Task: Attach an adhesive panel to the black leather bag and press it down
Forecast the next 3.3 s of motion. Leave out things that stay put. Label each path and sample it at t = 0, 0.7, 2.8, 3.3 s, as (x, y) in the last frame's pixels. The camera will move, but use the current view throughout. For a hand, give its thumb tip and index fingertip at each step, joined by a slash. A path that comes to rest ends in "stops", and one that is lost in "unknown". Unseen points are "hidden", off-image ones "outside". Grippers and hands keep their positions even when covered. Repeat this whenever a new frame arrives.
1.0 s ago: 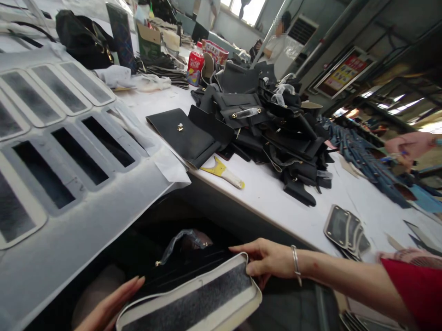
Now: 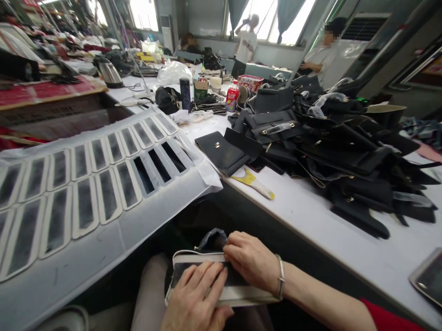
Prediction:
black leather bag: (200, 251) (198, 251) (207, 251) (223, 248)
gray adhesive panel with cream border: (220, 280) (222, 280) (227, 272) (222, 279)
left hand: (232, 305)/(228, 273) (239, 316)/(227, 270) (257, 272)/(258, 254) (207, 242)/(209, 231)
right hand: (226, 254)/(228, 262) (215, 253)/(221, 258) (229, 235)/(230, 239) (213, 228)/(220, 243)

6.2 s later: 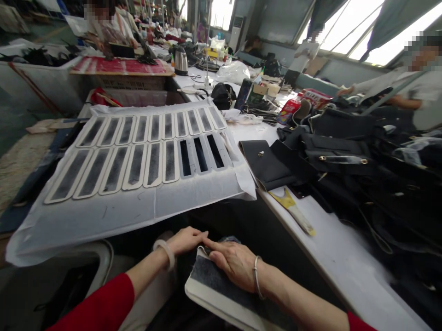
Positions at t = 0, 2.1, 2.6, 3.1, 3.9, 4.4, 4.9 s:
black leather bag: (211, 317) (256, 275) (256, 271) (250, 271) (247, 267) (245, 265) (242, 266)
gray adhesive panel with cream border: (231, 296) (248, 293) (247, 286) (246, 296) (242, 291) (241, 284) (242, 283)
left hand: (213, 234)/(210, 243) (279, 327)/outside (275, 321)/outside (276, 318)/outside (266, 320)/(261, 324) (250, 310)/(245, 316) (228, 297)/(224, 302)

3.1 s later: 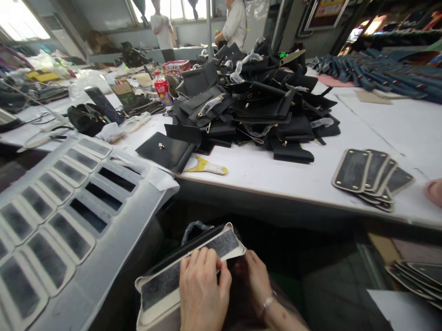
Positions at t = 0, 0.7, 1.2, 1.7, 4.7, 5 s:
black leather bag: (183, 255) (180, 254) (179, 254) (178, 257) (223, 263) (223, 268)
gray adhesive panel with cream border: (188, 276) (185, 275) (183, 271) (184, 268) (210, 250) (210, 252)
left hand: (217, 260)/(220, 273) (209, 271)/(209, 278) (196, 280)/(197, 287) (174, 296)/(176, 301) (245, 235)/(247, 247) (238, 239)/(246, 246)

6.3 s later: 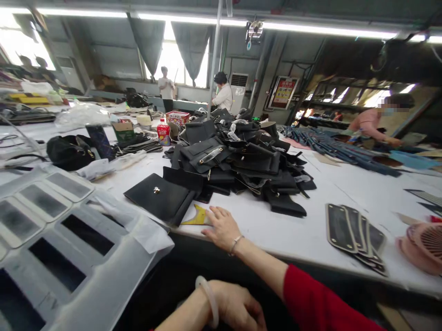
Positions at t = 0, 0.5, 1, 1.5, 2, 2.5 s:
yellow scraper tool: (202, 217) (286, 268) outside outside outside outside
left hand: outside outside outside/(267, 323) outside (264, 330)/outside (260, 328)/outside
right hand: (204, 231)/(205, 215) (285, 277)/(280, 277) outside outside outside outside

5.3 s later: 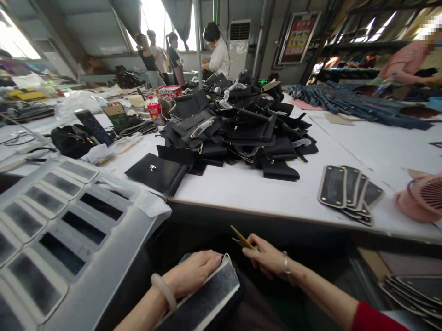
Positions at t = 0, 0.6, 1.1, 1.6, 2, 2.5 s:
black leather bag: (224, 313) (227, 298) (229, 297) (230, 304) (227, 308) (220, 325)
gray adhesive panel with cream border: (206, 299) (212, 288) (213, 285) (213, 292) (212, 294) (206, 305)
yellow scraper tool: hidden (242, 247) (239, 249) (241, 256) (241, 262) (241, 272)
left hand: (225, 255)/(230, 274) (220, 253)/(213, 229) (223, 253)/(227, 247) (223, 255)/(227, 259) (223, 256)/(228, 262) (223, 258)/(231, 265)

